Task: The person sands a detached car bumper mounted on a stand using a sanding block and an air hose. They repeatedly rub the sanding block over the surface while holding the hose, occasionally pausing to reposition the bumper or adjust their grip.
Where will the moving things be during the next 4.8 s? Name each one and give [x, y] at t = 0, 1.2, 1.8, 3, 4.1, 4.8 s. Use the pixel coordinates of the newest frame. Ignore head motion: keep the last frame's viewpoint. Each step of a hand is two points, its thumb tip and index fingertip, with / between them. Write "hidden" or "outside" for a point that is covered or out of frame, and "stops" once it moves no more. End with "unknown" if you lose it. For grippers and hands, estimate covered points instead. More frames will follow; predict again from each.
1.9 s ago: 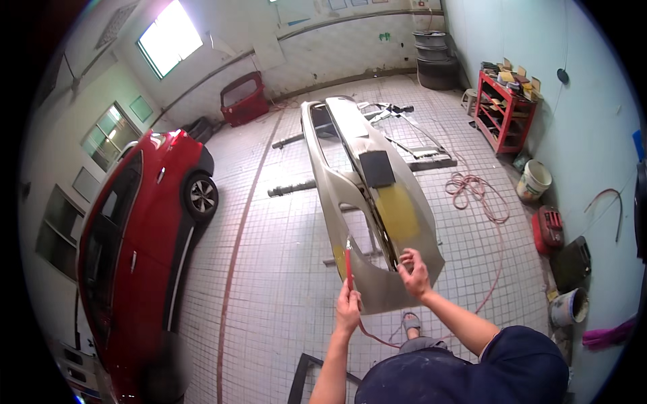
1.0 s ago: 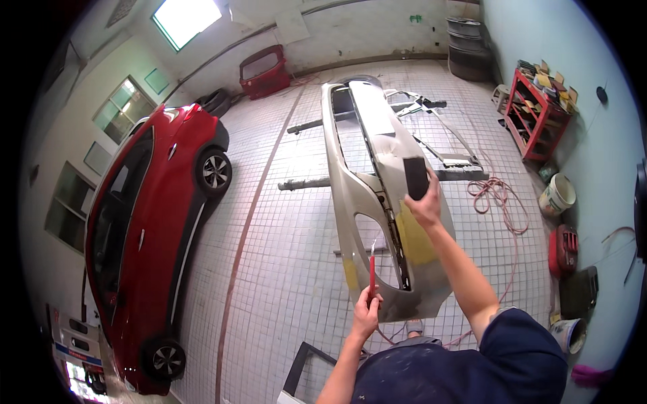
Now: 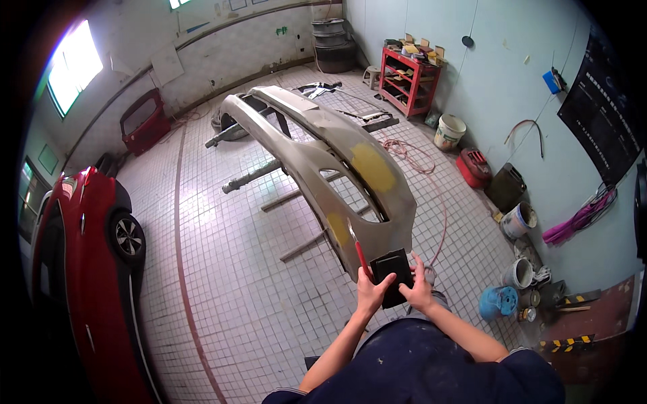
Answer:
black sanding block with sandpaper: [392, 276] [384, 166] [367, 149] [379, 171] [370, 157] [370, 163]
long red hose: [362, 258] [323, 164] [321, 151] [323, 156] stops
left hand: [394, 274]/[376, 271] [318, 173]/[321, 161] [316, 162]/[323, 146] [317, 167]/[323, 153] stops
right hand: [397, 287]/[411, 256] [377, 193]/[377, 165] [358, 169]/[359, 150] [375, 191]/[372, 173] [366, 177]/[362, 162] [368, 185]/[364, 168]

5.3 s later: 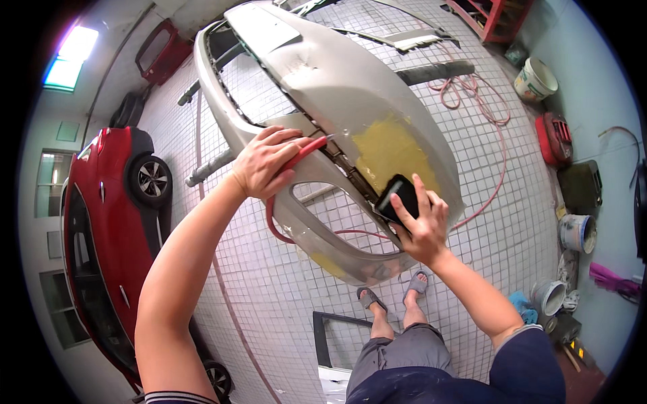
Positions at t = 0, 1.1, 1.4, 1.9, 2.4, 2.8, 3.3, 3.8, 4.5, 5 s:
black sanding block with sandpaper: [397, 199] [388, 124] [397, 170] [402, 128] [403, 194] [394, 196] [394, 164] [391, 125] [390, 145] [407, 118]
right hand: [395, 219]/[390, 194] [384, 149]/[385, 117] [394, 187]/[392, 158] [398, 165]/[398, 133] [398, 216]/[395, 189] [391, 211]/[385, 188] [393, 187]/[387, 164] [384, 152]/[380, 124] [391, 168]/[382, 144] [401, 139]/[398, 111]

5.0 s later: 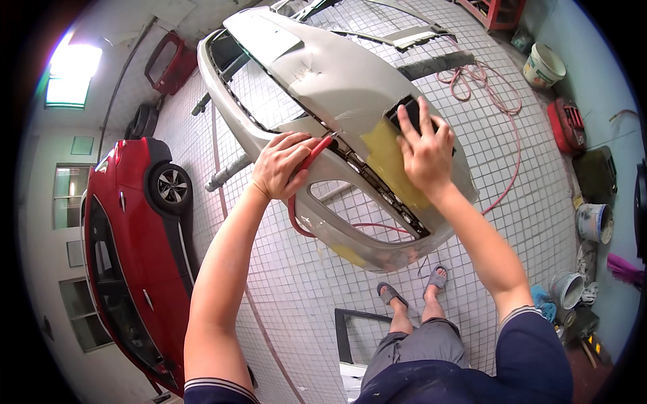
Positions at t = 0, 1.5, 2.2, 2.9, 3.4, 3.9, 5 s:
black sanding block with sandpaper: [408, 117] [391, 171] [408, 191] [392, 176] [407, 187] [409, 170] [562, 321]
long red hose: [318, 148] [314, 153] [313, 150] [311, 152] [315, 149] [318, 148] [328, 237]
left hand: [306, 175]/[314, 149] [300, 178]/[310, 151] [297, 176]/[308, 149] [299, 177]/[309, 146] [300, 175]/[309, 147] [304, 170]/[317, 138] [335, 249]/[328, 237]
right hand: [405, 137]/[399, 111] [398, 187]/[383, 167] [408, 204]/[398, 187] [387, 194]/[380, 177] [403, 208]/[395, 189] [410, 192]/[402, 167] [563, 303]/[564, 306]

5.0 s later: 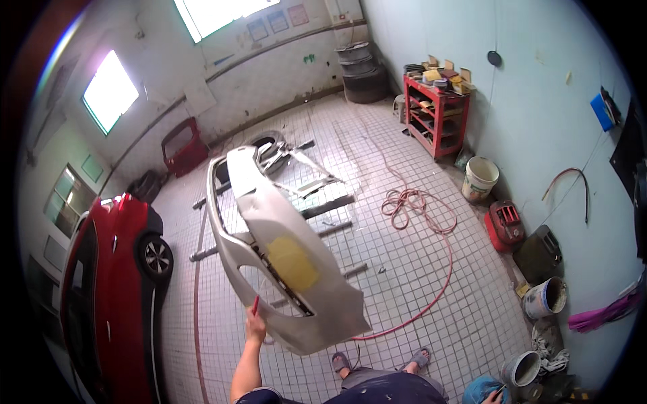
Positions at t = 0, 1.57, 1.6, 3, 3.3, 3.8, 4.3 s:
black sanding block with sandpaper: [498, 394] hidden hidden [344, 194] [340, 198] [368, 280] [281, 273]
long red hose: [255, 305] [384, 312] [384, 311] [399, 229] [386, 200] [282, 162] [264, 225]
left hand: [258, 313]/[255, 305] [333, 324]/[325, 323] [335, 322]/[327, 320] [345, 182]/[341, 191] [338, 201]/[333, 202] [359, 289]/[361, 284] [291, 265]/[272, 272]
right hand: [493, 379]/[498, 381] [489, 209]/[495, 210] [485, 204]/[491, 206] [356, 188]/[348, 193] [352, 197]/[347, 203] [297, 152]/[288, 156] [268, 211]/[263, 215]

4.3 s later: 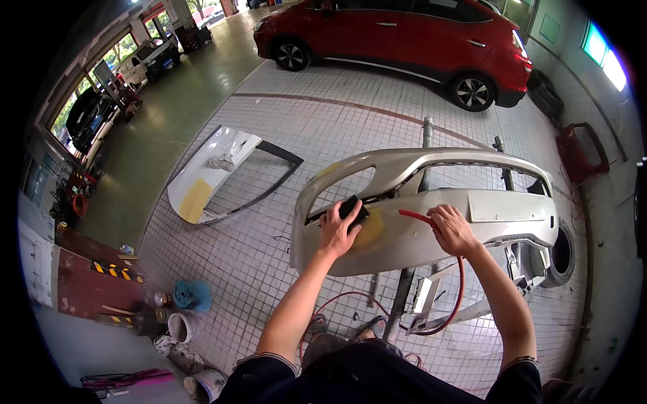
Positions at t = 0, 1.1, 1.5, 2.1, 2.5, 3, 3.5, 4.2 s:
black sanding block with sandpaper: [352, 212] [357, 221] [373, 209] [339, 228] [365, 210] [366, 210] [357, 207] [357, 199]
long red hose: [418, 216] [426, 196] [420, 208] [417, 208] [422, 207] [425, 199] [422, 188] [417, 192]
left hand: [359, 228]/[355, 202] [363, 238]/[366, 218] [378, 228]/[381, 207] [352, 243]/[355, 224] [374, 227]/[377, 207] [374, 228]/[376, 206] [367, 223]/[364, 202] [368, 213]/[366, 193]
right hand: [434, 229]/[431, 220] [439, 212]/[433, 194] [441, 223]/[428, 204] [441, 223]/[426, 205] [443, 222]/[429, 204] [442, 218]/[435, 200] [438, 209]/[432, 189] [437, 212]/[428, 191]

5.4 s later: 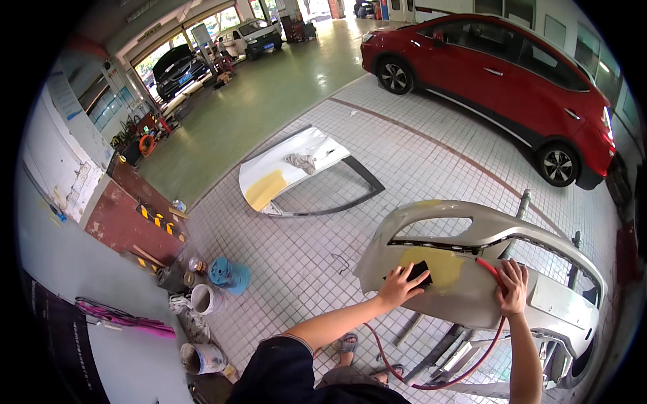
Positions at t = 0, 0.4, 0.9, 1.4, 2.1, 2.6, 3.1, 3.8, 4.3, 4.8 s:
black sanding block with sandpaper: [417, 275] [420, 269] [418, 268] [420, 262] [441, 247] [439, 252] [431, 259] [357, 267] [260, 310] [245, 314]
left hand: [422, 291]/[429, 273] [426, 282]/[433, 264] [419, 284]/[429, 267] [423, 279]/[433, 261] [445, 263]/[450, 244] [441, 266]/[446, 247] [430, 277]/[438, 259] [363, 286]/[366, 268] [268, 313]/[260, 303] [251, 315]/[243, 309]

